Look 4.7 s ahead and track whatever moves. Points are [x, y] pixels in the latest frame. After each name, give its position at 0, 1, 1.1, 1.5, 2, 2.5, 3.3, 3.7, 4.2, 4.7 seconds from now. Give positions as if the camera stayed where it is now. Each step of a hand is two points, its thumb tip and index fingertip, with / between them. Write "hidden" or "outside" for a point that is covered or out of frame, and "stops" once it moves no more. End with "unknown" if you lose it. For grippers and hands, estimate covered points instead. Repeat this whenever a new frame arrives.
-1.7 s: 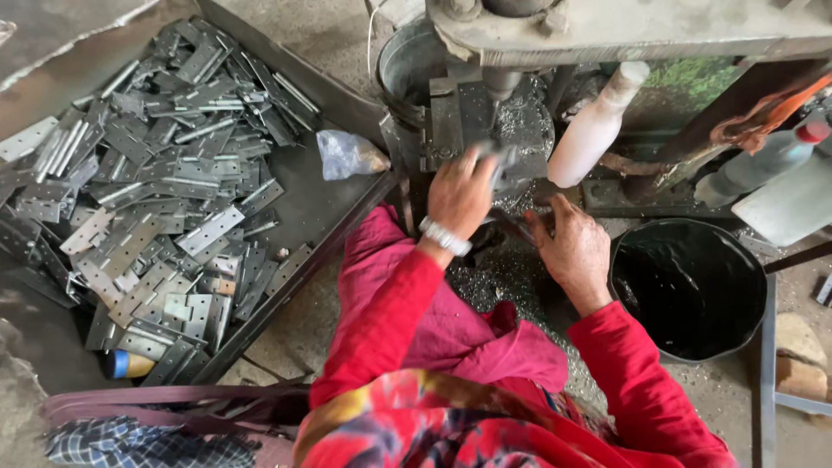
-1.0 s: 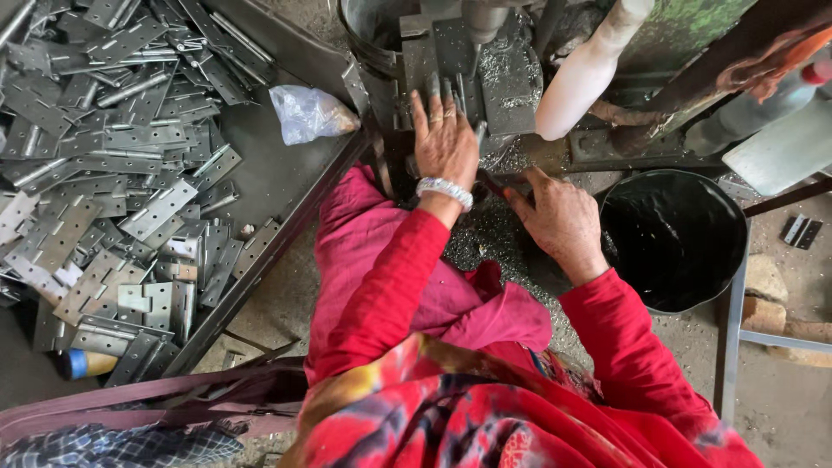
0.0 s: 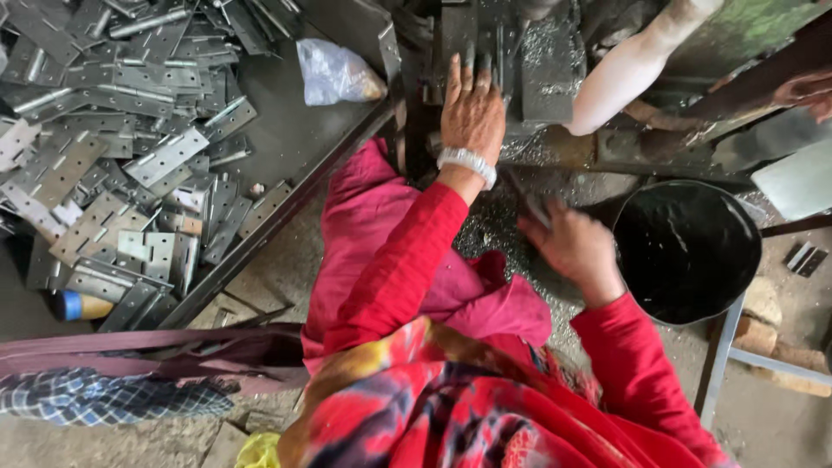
bent metal lever handle: [525, 202] [509, 191] [519, 186] [531, 163] [526, 164] [528, 170] [529, 172] [536, 196] [536, 196] [528, 187]
steel butt hinge: [498, 55] [485, 30] [495, 18] [495, 18] [495, 18] [495, 18] [495, 18] hidden hidden hidden
steel butt hinge: [166, 156] [166, 156] [166, 156] [154, 145] [157, 134] [350, 125] [507, 89] [504, 65] [503, 56] [499, 41]
left hand: [501, 90]/[489, 65] [467, 96]/[462, 74] [401, 121]/[399, 109] [173, 128]/[146, 108] [176, 140]/[176, 138] [327, 125]/[333, 108] [514, 103]/[492, 81] [503, 112]/[495, 88] [506, 96]/[497, 84] [500, 96]/[495, 80]
right hand: [522, 219]/[549, 208] [524, 206]/[542, 188] [543, 178]/[547, 167] [562, 140]/[572, 136] [550, 141]/[567, 140] [548, 142]/[567, 142] [541, 185]/[568, 176] [530, 215]/[556, 210] [534, 216]/[559, 211] [528, 213]/[553, 209]

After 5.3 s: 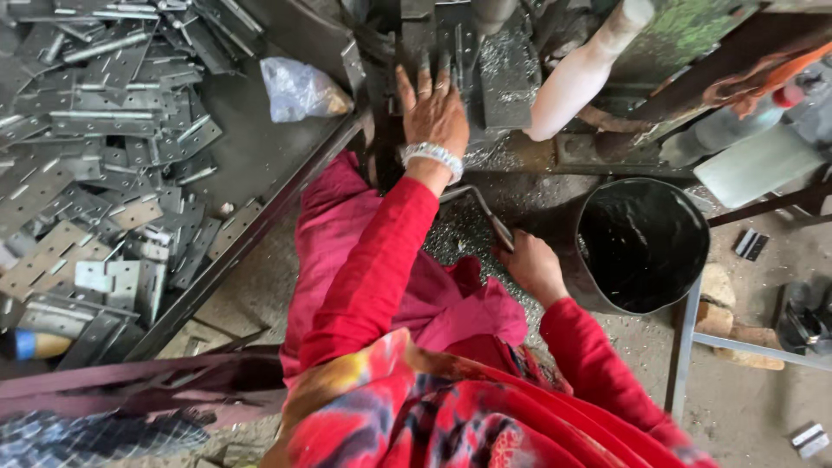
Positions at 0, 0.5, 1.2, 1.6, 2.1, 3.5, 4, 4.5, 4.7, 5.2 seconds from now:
bent metal lever handle: [494, 221] [494, 218] [510, 184] [500, 188] [497, 225] [494, 231] [493, 227] [483, 199] [487, 189] [489, 184]
steel butt hinge: [455, 55] [454, 39] [470, 47] [459, 118] [453, 92] [451, 75] [454, 58] [454, 38] stops
left hand: [456, 96]/[450, 73] [458, 76]/[454, 64] [494, 107]/[492, 91] [465, 160]/[457, 124] [471, 120]/[449, 97] [456, 111]/[446, 99] [458, 94]/[449, 79] [334, 176]/[340, 159] [172, 201]/[146, 190] [186, 210]/[151, 200]
right hand: [491, 238]/[513, 232] [491, 237]/[512, 235] [521, 175]/[543, 171] [512, 182]/[538, 180] [498, 238]/[517, 233] [490, 235]/[508, 232] [489, 243]/[511, 237] [506, 181]/[519, 173] [514, 166]/[519, 160] [518, 168]/[523, 164]

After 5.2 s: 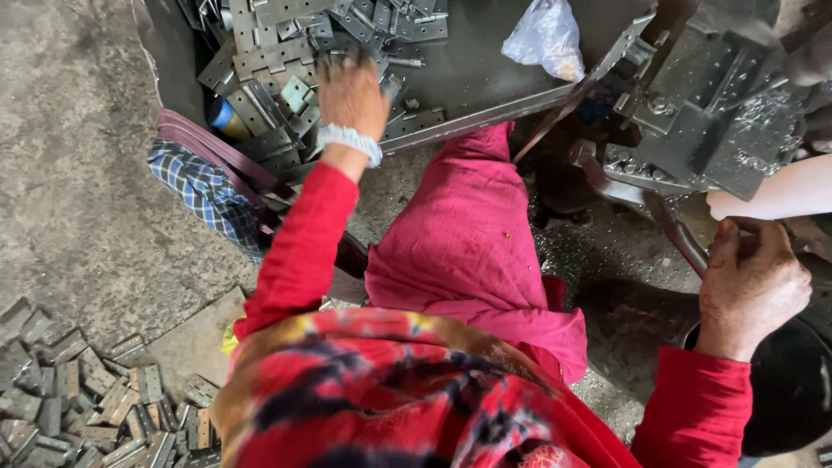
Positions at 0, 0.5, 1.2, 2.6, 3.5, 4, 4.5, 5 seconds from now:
bent metal lever handle: [679, 234] [677, 237] [676, 233] [689, 262] [646, 261] [633, 260] [632, 256] [641, 260]
steel butt hinge: [413, 125] hidden hidden [691, 181] [725, 128] [721, 100] [731, 82] [720, 92]
left hand: [388, 85]/[369, 58] [419, 98]/[429, 80] [427, 67]/[427, 54] [668, 173]/[669, 154] [699, 154]/[696, 125] [692, 146]/[695, 122] [693, 129]/[695, 105] [699, 121]/[704, 103]
right hand: [727, 238]/[735, 238] [724, 240]/[732, 239] [723, 235]/[727, 239] [720, 243]/[748, 231] [621, 278]/[645, 285] [612, 280]/[636, 286] [611, 276]/[638, 279] [626, 275]/[651, 278]

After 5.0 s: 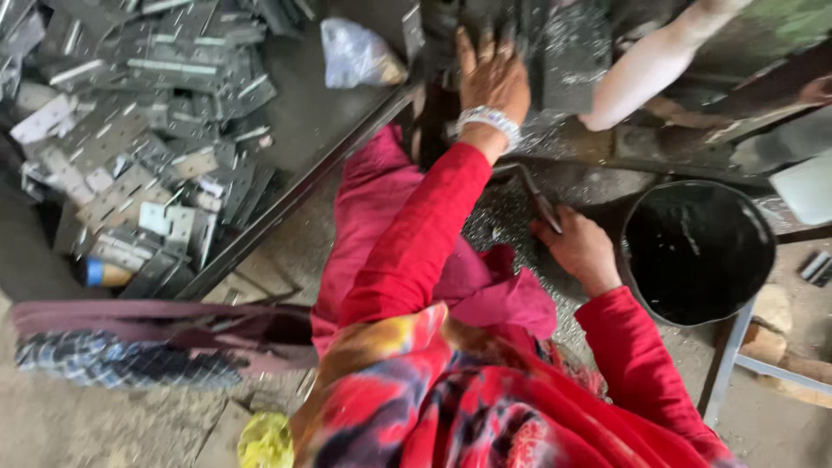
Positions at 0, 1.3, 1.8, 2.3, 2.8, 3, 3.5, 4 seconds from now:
bent metal lever handle: [542, 205] [555, 190] [546, 176] [541, 209] [544, 203] [548, 191] [541, 186] [542, 204]
steel butt hinge: [517, 39] [532, 25] [530, 72] [522, 57] [531, 37] [529, 33] [525, 14] [520, 15]
left hand: [517, 69]/[516, 51] [552, 84]/[541, 80] [525, 103]/[517, 77] [519, 96]/[515, 73] [525, 81]/[518, 63] [525, 79]/[518, 61] [520, 71]/[512, 46] [479, 102]/[468, 65]
right hand: [535, 226]/[560, 215] [565, 175]/[586, 161] [557, 177]/[581, 167] [533, 233]/[558, 225] [533, 231]/[561, 223] [547, 216]/[576, 201] [539, 218]/[569, 204] [543, 225]/[569, 209]

